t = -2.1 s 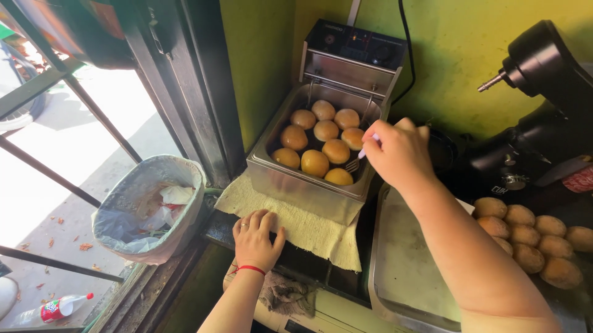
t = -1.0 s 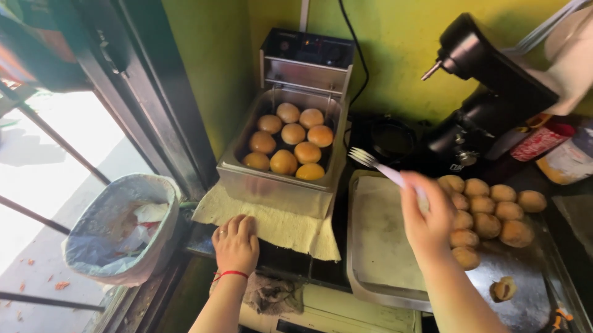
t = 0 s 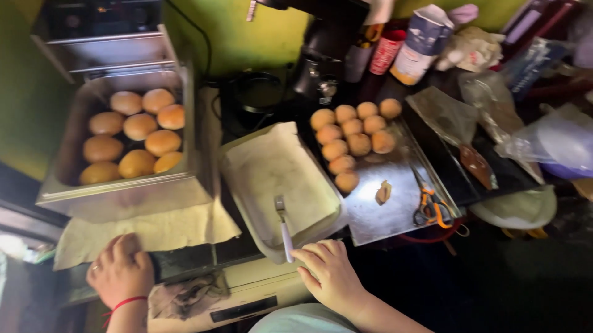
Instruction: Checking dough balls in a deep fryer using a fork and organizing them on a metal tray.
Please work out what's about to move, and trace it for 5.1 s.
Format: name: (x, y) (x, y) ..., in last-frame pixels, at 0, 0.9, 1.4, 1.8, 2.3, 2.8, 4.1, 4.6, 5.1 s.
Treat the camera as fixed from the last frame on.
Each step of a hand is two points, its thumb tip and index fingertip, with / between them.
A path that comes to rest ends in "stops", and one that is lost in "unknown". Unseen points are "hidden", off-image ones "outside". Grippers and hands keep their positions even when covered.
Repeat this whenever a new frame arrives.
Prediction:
small scrap of fried dough: (384, 192) (384, 192) (384, 192) (384, 192) (384, 192) (383, 191) (382, 198) (379, 200) (392, 203)
left hand: (137, 256)/(128, 236) (273, 252)/(271, 252) (255, 248)/(255, 248) (253, 248)/(253, 241) (246, 250)/(243, 240) (239, 257)/(239, 250) (242, 266)/(243, 268) unknown
right hand: (301, 267)/(292, 254) (337, 259)/(332, 254) (348, 267)/(343, 265) (351, 264)/(352, 265) (403, 211)/(401, 211) (402, 189)/(386, 178) (393, 201)/(385, 188) (384, 206)/(388, 195) (399, 208)/(406, 201)

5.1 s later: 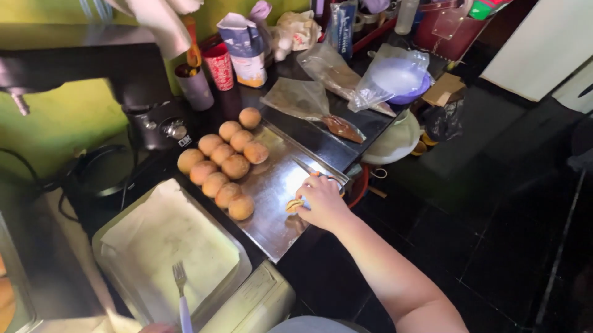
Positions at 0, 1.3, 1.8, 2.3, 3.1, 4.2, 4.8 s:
fork with lilac handle: (183, 300) (183, 300) (183, 300) (183, 300) (180, 306) (291, 228) (293, 231)

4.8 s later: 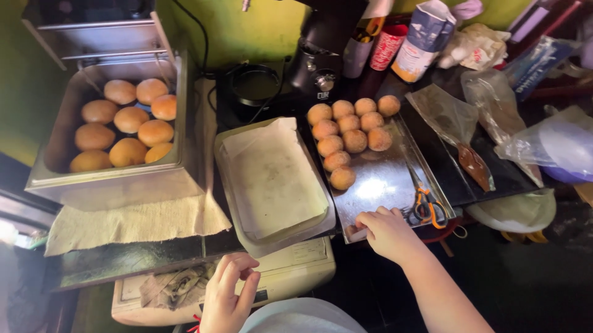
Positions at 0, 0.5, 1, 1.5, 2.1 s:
fork with lilac handle: (380, 224) (375, 229) (271, 236) (253, 241) (249, 236)
left hand: (255, 273)/(256, 267) (235, 284)/(237, 278) (209, 304)/(209, 296) (177, 301)/(184, 288) (175, 281)/(182, 263)
right hand: (372, 229)/(361, 231) (376, 239)/(355, 233) (262, 260)/(241, 255) (252, 235)/(252, 231) (280, 213)/(268, 207)

